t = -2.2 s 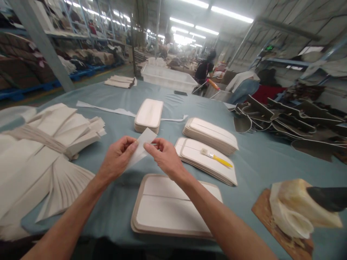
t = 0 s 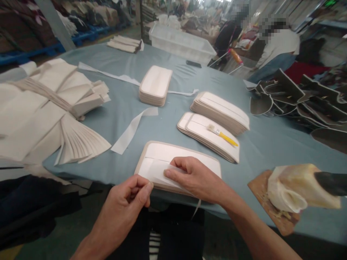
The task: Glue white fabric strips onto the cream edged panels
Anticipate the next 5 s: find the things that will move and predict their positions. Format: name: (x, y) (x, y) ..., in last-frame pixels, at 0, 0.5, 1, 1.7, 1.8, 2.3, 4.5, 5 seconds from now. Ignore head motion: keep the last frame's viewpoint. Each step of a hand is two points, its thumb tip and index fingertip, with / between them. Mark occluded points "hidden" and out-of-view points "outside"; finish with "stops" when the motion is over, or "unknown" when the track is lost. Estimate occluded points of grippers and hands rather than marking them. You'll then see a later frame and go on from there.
white fabric strip: (187, 188) (184, 177) (182, 179) (182, 180) (183, 181) (182, 173) (180, 163) (178, 164)
left hand: (153, 185)/(148, 199) (126, 177)/(128, 180) (125, 173)/(128, 172) (142, 173)/(149, 163) (143, 173)/(150, 163) (144, 178)/(150, 163) unknown
right hand: (165, 172)/(178, 180) (154, 164)/(168, 168) (155, 162)/(168, 166) (153, 161)/(166, 167) (153, 160)/(166, 167) (167, 162)/(175, 169) (216, 165)/(219, 171) (217, 166)/(221, 172)

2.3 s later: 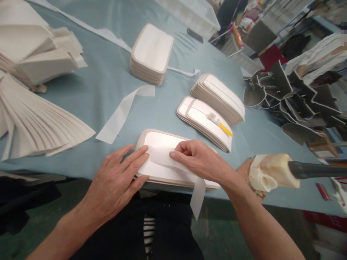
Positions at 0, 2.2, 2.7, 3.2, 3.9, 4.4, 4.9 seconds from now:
white fabric strip: (185, 166) (180, 154) (178, 154) (177, 153) (176, 158) (179, 153) (183, 154)
right hand: (171, 154)/(180, 163) (216, 156)/(217, 161) (216, 157)/(218, 162) (215, 158)/(217, 162) (210, 162)/(206, 164) (217, 163)/(213, 165) (235, 144)/(234, 143)

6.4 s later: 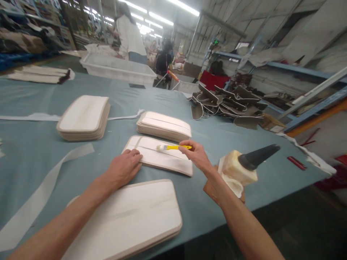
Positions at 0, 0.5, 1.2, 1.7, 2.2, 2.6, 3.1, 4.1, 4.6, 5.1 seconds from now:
yellow-handled glue brush: (175, 147) (168, 144) (154, 145) (187, 153) (205, 157) (208, 160) (189, 152) (154, 145) (173, 149) (200, 156)
right hand: (179, 147)/(178, 146) (166, 139)/(166, 145) (154, 140)/(154, 145) (187, 148)/(186, 153) (205, 154)/(205, 158) (207, 155)/(207, 161) (184, 150)/(185, 155) (154, 138)/(154, 146) (175, 143)/(174, 150) (201, 151)/(200, 157)

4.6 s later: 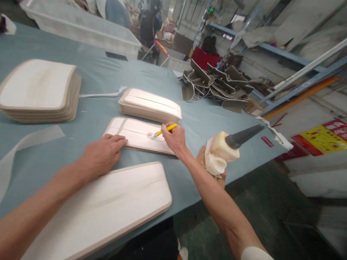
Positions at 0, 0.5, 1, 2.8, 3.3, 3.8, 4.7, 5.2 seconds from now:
yellow-handled glue brush: (162, 131) (189, 138) (196, 143) (242, 166) hidden hidden (231, 175) (231, 175)
cream-edged white panel: (147, 135) (147, 135) (147, 135) hidden hidden (114, 122) (113, 199) (119, 197)
right hand: (164, 126)/(163, 133) (191, 133)/(190, 140) (197, 139)/(195, 145) (242, 159)/(235, 164) unknown

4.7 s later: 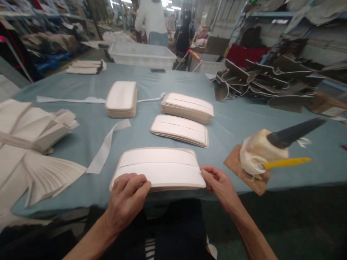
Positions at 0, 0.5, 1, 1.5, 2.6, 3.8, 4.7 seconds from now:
white fabric strip: (107, 143) (107, 143) (107, 143) (97, 143) (139, 183) (143, 184) (151, 182)
left hand: (142, 183)/(150, 187) (142, 183)/(149, 185) (109, 163)/(102, 157) (102, 125)/(104, 134) (139, 187)/(152, 195) (99, 190)/(106, 195) (103, 192)/(106, 188)
right hand: (200, 169)/(199, 172) (197, 169)/(201, 171) (207, 164)/(213, 167) (188, 143)/(195, 150) (115, 166)/(128, 170) (118, 173)/(129, 180) (127, 166)/(133, 170)

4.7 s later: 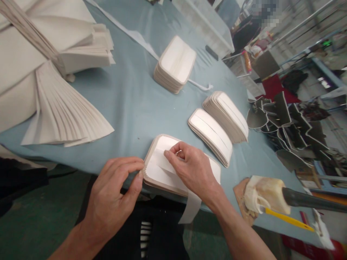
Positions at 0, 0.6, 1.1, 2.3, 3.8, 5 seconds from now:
white fabric strip: (189, 184) (186, 188) (188, 187) (199, 172) (205, 171) (210, 175)
left hand: (138, 173)/(144, 170) (140, 168)/(150, 162) (146, 162)/(160, 159) (139, 166)/(158, 159) (136, 167)/(155, 164) (152, 153)/(144, 143)
right hand: (167, 152)/(170, 159) (166, 151)/(169, 157) (165, 149)/(169, 155) (200, 165)/(209, 178) (210, 160)/(215, 173) (209, 165)/(210, 174)

